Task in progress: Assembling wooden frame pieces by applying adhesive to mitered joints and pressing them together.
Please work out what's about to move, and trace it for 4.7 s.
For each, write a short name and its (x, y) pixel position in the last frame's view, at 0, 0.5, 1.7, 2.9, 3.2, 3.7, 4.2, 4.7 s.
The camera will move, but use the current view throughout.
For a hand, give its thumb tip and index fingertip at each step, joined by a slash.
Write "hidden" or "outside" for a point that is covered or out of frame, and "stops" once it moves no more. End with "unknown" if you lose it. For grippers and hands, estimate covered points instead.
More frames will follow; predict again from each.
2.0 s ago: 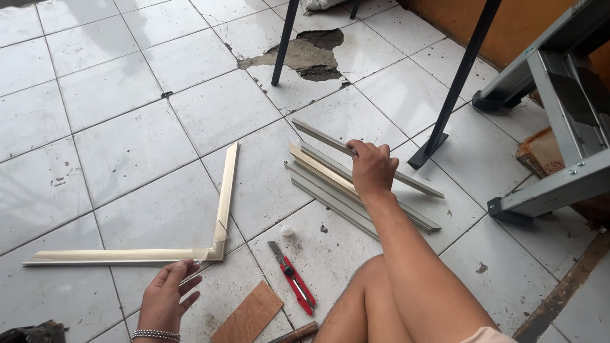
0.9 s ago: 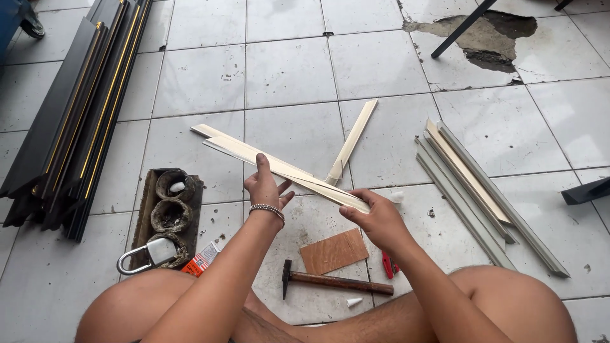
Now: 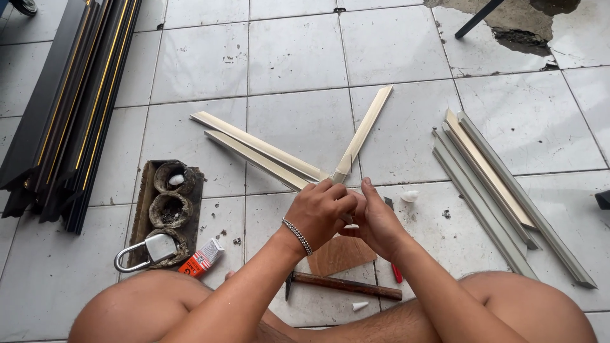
long cream mitered frame strip: (278, 173) (278, 174) (260, 178) stops
short cream mitered frame strip: hidden hidden hidden (512, 174) (380, 134) (311, 156) (312, 147) (311, 152)
left hand: (344, 213)/(347, 204) (340, 200)/(331, 202) (312, 181)/(308, 183) (311, 164)/(324, 181) (347, 178)/(356, 176) (332, 173)/(326, 166) stops
right hand: (368, 180)/(330, 193) (364, 183)/(337, 192) (351, 211)/(360, 224) (515, 189)/(517, 185) (403, 186)/(405, 174) (348, 212)/(342, 194) (342, 220)/(344, 204) (337, 220)/(337, 210)

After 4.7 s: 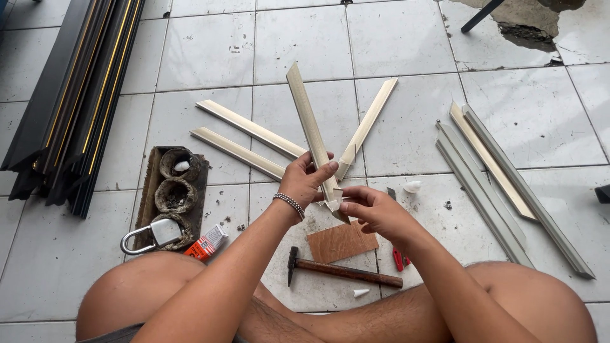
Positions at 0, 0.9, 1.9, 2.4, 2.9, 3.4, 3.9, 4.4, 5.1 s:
short cream mitered frame strip: (315, 140) (357, 153) (348, 166) (359, 164) (389, 145) (369, 144) stops
left hand: (338, 163)/(332, 157) (340, 200)/(346, 177) (348, 197)/(345, 199) (344, 191)/(343, 191) (328, 215)/(332, 194) (331, 204)/(333, 189) stops
right hand: (340, 207)/(340, 199) (350, 204)/(348, 203) (362, 190)/(348, 204) (366, 179)/(356, 196) (384, 174)/(380, 182) (356, 180)/(360, 182) (356, 185)/(359, 200) (355, 186)/(355, 204) (352, 187)/(353, 203)

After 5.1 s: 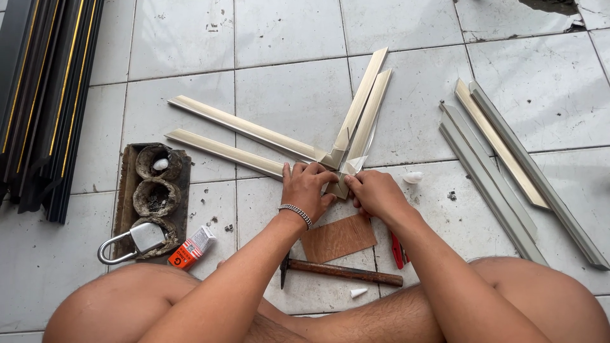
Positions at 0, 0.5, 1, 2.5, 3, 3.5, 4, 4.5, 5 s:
long cream mitered frame strip: (254, 161) (254, 161) (254, 161) (253, 164) (251, 165) (249, 167) stops
red utility knife: (397, 248) (397, 248) (397, 248) (397, 248) (397, 248) (397, 248) (398, 241) (384, 254) (365, 231)
left hand: (330, 198)/(333, 183) (331, 200)/(333, 184) (332, 198)/(334, 183) (333, 199)/(333, 185) (333, 199)/(339, 181) (333, 201)/(344, 197) (337, 204)/(345, 205) stops
right hand: (351, 179)/(352, 196) (350, 181)/(352, 200) (349, 182)/(350, 200) (350, 180)/(349, 199) (352, 184)/(347, 200) (356, 206)/(353, 206) (391, 247)/(405, 229) (401, 252)/(387, 239) (371, 218)/(380, 211)

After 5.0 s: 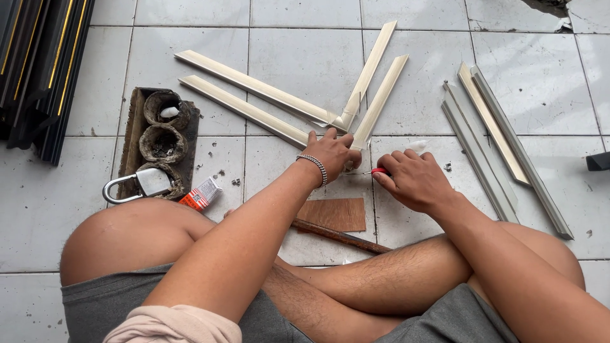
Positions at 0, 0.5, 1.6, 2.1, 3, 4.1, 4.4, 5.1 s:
short cream mitered frame strip: (378, 105) (379, 105) (380, 93) stops
red utility knife: (380, 171) (383, 169) (408, 215) stops
small white glue bottle: (417, 146) (417, 146) (417, 146) (389, 170) (372, 174) stops
left hand: (341, 165)/(350, 167) (341, 167)/(350, 168) (350, 159)/(357, 158) stops
right hand: (379, 171)/(384, 170) (378, 166)/(388, 168) (424, 167)/(436, 157) (389, 174)/(391, 170) (375, 185)/(381, 182) stops

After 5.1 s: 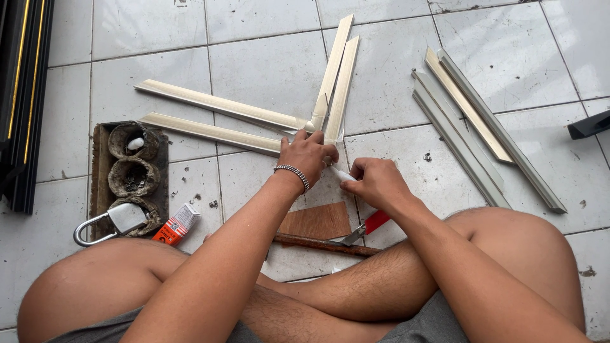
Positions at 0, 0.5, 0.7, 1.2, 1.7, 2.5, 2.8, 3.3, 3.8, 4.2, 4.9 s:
small white glue bottle: (344, 175) (344, 175) (344, 176) (343, 176) (381, 151) (383, 142) stops
left hand: (321, 165)/(329, 162) (321, 165)/(329, 163) (321, 165)/(329, 163) (321, 165)/(329, 163) (324, 167)/(331, 163) (326, 166)/(333, 164) (326, 166)/(332, 164) (326, 166)/(333, 164) (331, 167)/(334, 163) (333, 168)/(334, 162) (315, 164)/(326, 136)
right hand: (347, 185)/(354, 184) (347, 185)/(354, 184) (347, 185)/(354, 185) (347, 185)/(354, 186) (380, 161)/(387, 152) (389, 161)/(396, 150) (347, 185)/(345, 173) (348, 183)/(346, 183) (349, 183)/(356, 198) (349, 183)/(356, 198) (354, 177)/(353, 180)

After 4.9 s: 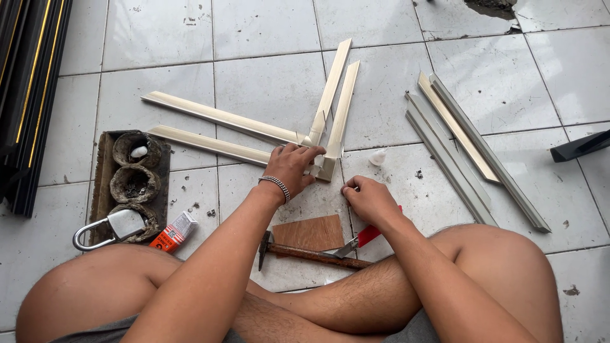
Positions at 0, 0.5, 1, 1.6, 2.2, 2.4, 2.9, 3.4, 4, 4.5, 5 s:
long cream mitered frame strip: (236, 151) (245, 155) (241, 158) (227, 113) (261, 58) (264, 51) (265, 52) (253, 56) (245, 59) (249, 56) (261, 47)
short cream mitered frame strip: (340, 119) (351, 126) (349, 135) (381, 100) (439, 133) (441, 174) (432, 206) (426, 225) (427, 225) (402, 237) (370, 247)
left hand: (310, 180)/(322, 153) (322, 188)/(329, 156) (297, 185)/(284, 195) (297, 162)/(287, 152) (297, 141)/(289, 115) (296, 142)/(284, 111) (316, 180)/(314, 128) (316, 179)/(310, 147) (316, 178)/(306, 149) (311, 175)/(303, 149) (307, 178)/(304, 152)
right hand: (347, 192)/(346, 195) (346, 163)/(339, 172) (334, 169)/(332, 176) (336, 170)/(337, 161) (332, 167)/(326, 150) (327, 173)/(320, 156) (317, 179)/(316, 155) (317, 179)/(313, 157) (318, 178)/(314, 159) (347, 185)/(331, 155) (380, 165)/(386, 144)

